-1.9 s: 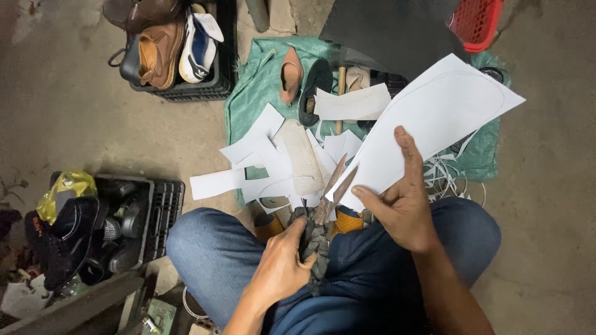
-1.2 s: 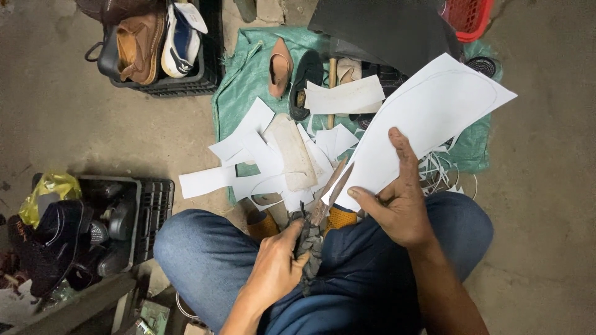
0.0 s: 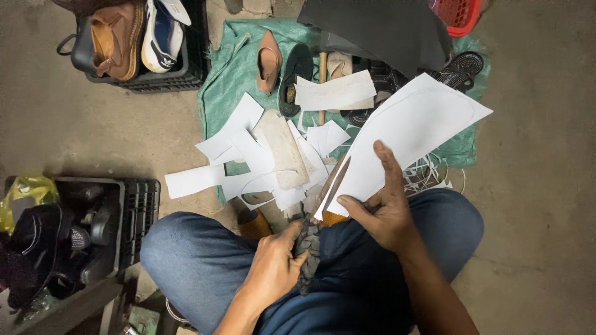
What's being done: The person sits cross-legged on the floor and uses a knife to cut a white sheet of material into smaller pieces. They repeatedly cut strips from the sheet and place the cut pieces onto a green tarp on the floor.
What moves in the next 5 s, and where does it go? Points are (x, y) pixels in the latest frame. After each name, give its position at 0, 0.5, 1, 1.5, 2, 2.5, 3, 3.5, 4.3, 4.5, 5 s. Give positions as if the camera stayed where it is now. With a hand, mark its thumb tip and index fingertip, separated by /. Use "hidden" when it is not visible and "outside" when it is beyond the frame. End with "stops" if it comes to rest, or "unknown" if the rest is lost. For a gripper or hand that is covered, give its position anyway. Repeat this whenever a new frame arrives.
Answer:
large scissors with cloth-wrapped handles: (312, 219) (311, 210) (305, 208) (299, 209) (301, 209) (305, 209) (305, 210) (305, 207) stops
white sheet cut into an insole shape: (403, 135) (392, 142) (383, 145) (362, 139) (360, 145) (365, 150) (361, 153) (355, 158) (347, 166) (339, 171) (337, 174)
left hand: (306, 250)/(308, 227) (304, 245)/(305, 218) (296, 242)/(295, 215) (296, 243)/(289, 219) (295, 242)/(291, 216) (301, 242)/(298, 213) (299, 242)/(296, 217) (297, 239)/(298, 217) (295, 238)/(294, 227) (302, 237)/(292, 224) (296, 237)/(293, 224)
right hand: (345, 202)/(378, 151) (337, 203)/(369, 154) (400, 156)/(379, 168) (372, 149)/(353, 184) (370, 155)/(335, 158) (371, 160)/(343, 152) (365, 166)/(345, 175) (358, 171)/(360, 215) (347, 176)/(329, 194) (341, 182)/(328, 195) (341, 183)/(332, 200)

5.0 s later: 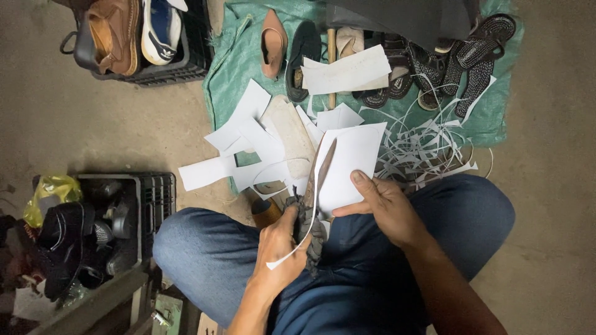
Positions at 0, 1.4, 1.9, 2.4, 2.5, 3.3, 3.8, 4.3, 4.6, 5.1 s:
large scissors with cloth-wrapped handles: (310, 199) (307, 194) (305, 197) (306, 201) (307, 202) (307, 205) (295, 189) (293, 198) (303, 191) (303, 185)
white sheet cut into an insole shape: (347, 166) (340, 173) (343, 180) (352, 178) (353, 178) (357, 186) (340, 152) (408, 158) (407, 184) (405, 185)
left hand: (306, 233)/(303, 219) (304, 229)/(298, 208) (303, 233)/(296, 206) (302, 237)/(297, 217) (301, 239)/(296, 220) (300, 243)/(295, 220) (294, 230)/(289, 209) (294, 239)/(293, 214) (304, 232)/(294, 205) (304, 227)/(294, 193)
right hand: (352, 176)/(343, 194) (348, 183)/(358, 212) (352, 191)/(370, 215) (365, 186)/(374, 207) (366, 186)/(377, 208) (370, 193)/(413, 202) (364, 212)/(350, 225) (348, 171)/(333, 153) (346, 181)/(351, 161) (345, 182)/(335, 175)

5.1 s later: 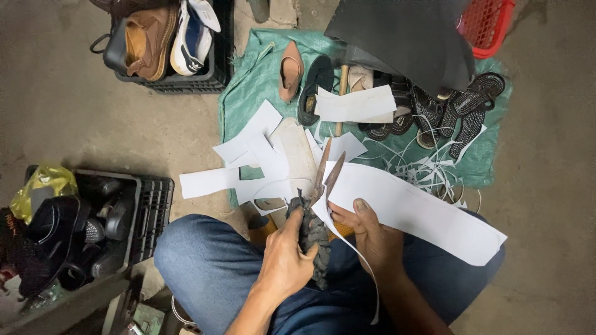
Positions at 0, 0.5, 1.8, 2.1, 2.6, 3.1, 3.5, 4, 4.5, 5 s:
large scissors with cloth-wrapped handles: (316, 202) (314, 204) (322, 211) (323, 214) (324, 220) (323, 221) (324, 225) stops
white sheet cut into an insole shape: (412, 211) (415, 205) (432, 203) (444, 194) (455, 173) (443, 176) (438, 171) (442, 172) (424, 176) (401, 165)
left hand: (313, 243)/(306, 209) (309, 243)/(304, 213) (316, 251)/(311, 220) (314, 255)/(308, 222) (312, 259)/(308, 231) (313, 261)/(310, 236) (317, 264)/(310, 229) (314, 263)/(312, 235) (316, 267)/(311, 240) (314, 262)/(310, 247)
right hand: (356, 203)/(346, 195) (358, 212)/(354, 200) (365, 203)/(374, 186) (375, 211)/(369, 205) (381, 197)/(384, 189) (375, 201)/(378, 187) (376, 202)/(381, 183) (378, 205)/(378, 207) (372, 208)/(373, 206) (370, 209)/(378, 194)

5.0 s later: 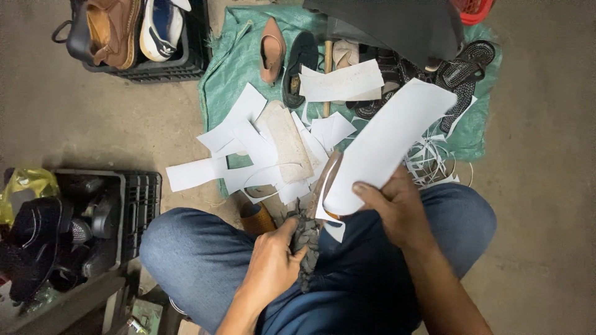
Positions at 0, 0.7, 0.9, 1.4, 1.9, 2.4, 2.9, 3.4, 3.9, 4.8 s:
white sheet cut into an insole shape: (386, 141) (364, 147) (364, 148) (363, 156) (358, 165) (366, 166) (358, 166) (356, 162) (363, 162) (368, 170)
right hand: (357, 189)/(364, 174) (359, 192)/(386, 138) (360, 192)/(386, 138) (364, 197)/(386, 146) (361, 203)/(379, 154) (357, 204)/(393, 150) (367, 201)/(368, 164) (362, 202)/(359, 175) (368, 202)/(365, 187) (358, 215)/(367, 194)

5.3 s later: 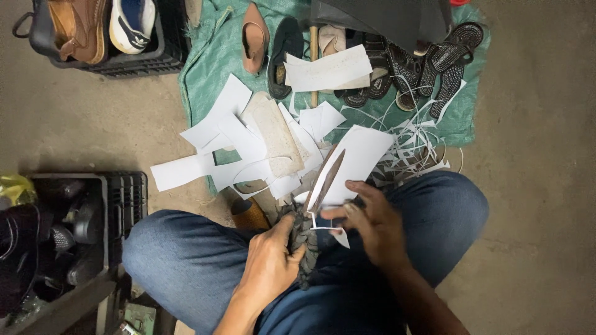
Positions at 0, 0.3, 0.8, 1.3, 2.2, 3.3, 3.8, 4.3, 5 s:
white sheet cut into an insole shape: (352, 164) (354, 164) (354, 169) (350, 175) (344, 179) (329, 189) (338, 190) (348, 187) (349, 194)
left hand: (301, 245)/(297, 223) (302, 250)/(298, 224) (301, 248)/(297, 224) (301, 248)/(297, 230) (305, 243)/(295, 216) (307, 241)/(295, 223) (300, 245)/(292, 223) (293, 249)/(290, 223) (291, 254)/(287, 228)
right hand: (351, 208)/(352, 188) (361, 191)/(359, 169) (353, 197)/(355, 179) (348, 204)/(348, 191) (342, 207)/(340, 193) (337, 214)/(330, 203) (354, 208)/(344, 199) (370, 205)/(358, 196) (376, 208)/(358, 200)

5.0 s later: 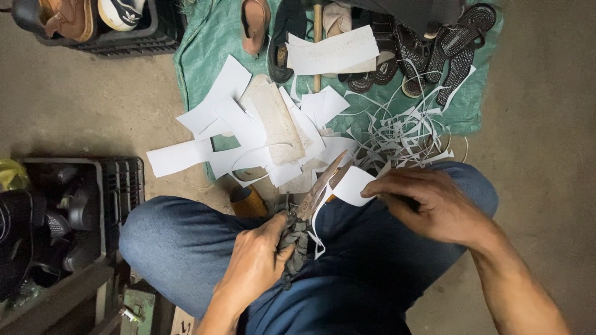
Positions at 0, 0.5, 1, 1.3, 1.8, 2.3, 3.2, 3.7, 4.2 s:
large scissors with cloth-wrapped handles: (304, 210) (300, 216) (308, 211) (307, 212) (305, 219) (277, 208) (134, 157) (181, 164) (90, 124)
white sheet cut into an insole shape: (355, 186) (352, 189) (353, 194) (353, 193) (356, 196) (365, 171) (482, 163) (456, 236) hidden
left hand: (291, 245)/(288, 219) (284, 250)/(286, 226) (294, 251)/(289, 224) (291, 250)/(290, 219) (286, 252)/(291, 229) (262, 251)/(265, 220) (171, 178)/(193, 194) (208, 194)/(207, 178) (156, 147)/(147, 140)
right hand: (382, 201)/(363, 192) (378, 201)/(369, 190) (369, 194)/(361, 180) (371, 193)/(363, 176) (373, 194)/(361, 179) (385, 165)/(380, 155) (494, 185)/(488, 186) (401, 236)/(396, 233) (489, 59)/(489, 48)

